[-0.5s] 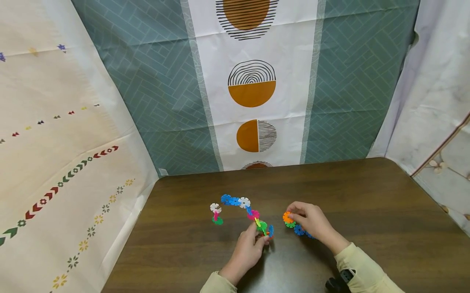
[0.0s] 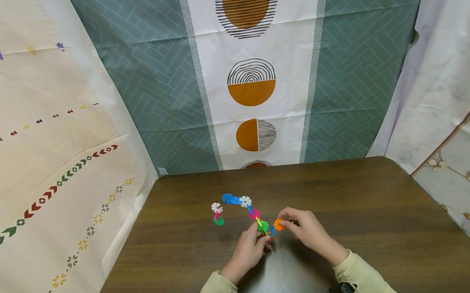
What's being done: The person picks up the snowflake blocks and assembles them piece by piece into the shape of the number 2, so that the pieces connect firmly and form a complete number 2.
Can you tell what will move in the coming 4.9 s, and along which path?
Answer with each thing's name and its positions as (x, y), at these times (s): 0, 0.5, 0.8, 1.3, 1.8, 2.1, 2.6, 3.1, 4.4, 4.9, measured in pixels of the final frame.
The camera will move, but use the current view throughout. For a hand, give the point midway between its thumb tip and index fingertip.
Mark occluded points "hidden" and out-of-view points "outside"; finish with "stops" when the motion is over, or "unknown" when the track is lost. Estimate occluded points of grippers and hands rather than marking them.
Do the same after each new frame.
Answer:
orange snowflake block: (279, 225) (275, 227) (271, 226) (270, 224) (270, 224) (272, 225) (271, 223) (272, 227) stops
light green snowflake block: (289, 220) (289, 220) (289, 220) (289, 220) (289, 220) (289, 220) (289, 220) (289, 221) (279, 221) (277, 225)
right hand: (277, 223) (273, 225) (266, 226) (266, 222) (267, 230) (270, 230) (278, 222) (287, 224) (276, 220) (272, 221)

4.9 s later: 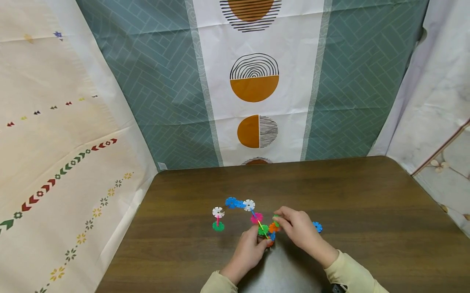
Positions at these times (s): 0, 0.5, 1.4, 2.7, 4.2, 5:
blue snowflake block: (297, 226) (297, 226) (297, 226) (283, 215) (279, 218) (276, 213)
right hand: (272, 219) (274, 223) (293, 224) (284, 212) (272, 223) (301, 220)

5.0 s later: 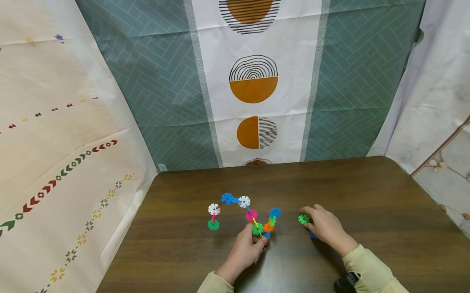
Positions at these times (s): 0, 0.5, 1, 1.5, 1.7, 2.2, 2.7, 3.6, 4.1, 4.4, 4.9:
blue snowflake block: (275, 213) (275, 213) (275, 214) (278, 215) stops
light green snowflake block: (303, 219) (305, 220) (300, 220) (288, 209) (286, 209) (286, 216) (286, 214) (284, 216) (285, 211) stops
right hand: (301, 220) (302, 222) (298, 220) (285, 209) (284, 208) (283, 213) (282, 213) (282, 216) (302, 224) (310, 230) (305, 222)

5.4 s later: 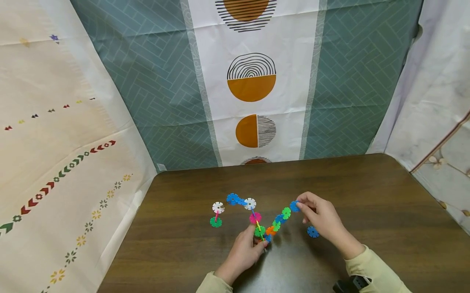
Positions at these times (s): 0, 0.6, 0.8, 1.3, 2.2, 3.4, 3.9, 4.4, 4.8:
blue snowflake block: (313, 232) (313, 232) (313, 232) (313, 232) hidden (312, 231) (310, 228) (302, 202) (299, 203)
right hand: (295, 206) (293, 205) (293, 204) (289, 206) (282, 213) (305, 231) (307, 228) (299, 201) (296, 200)

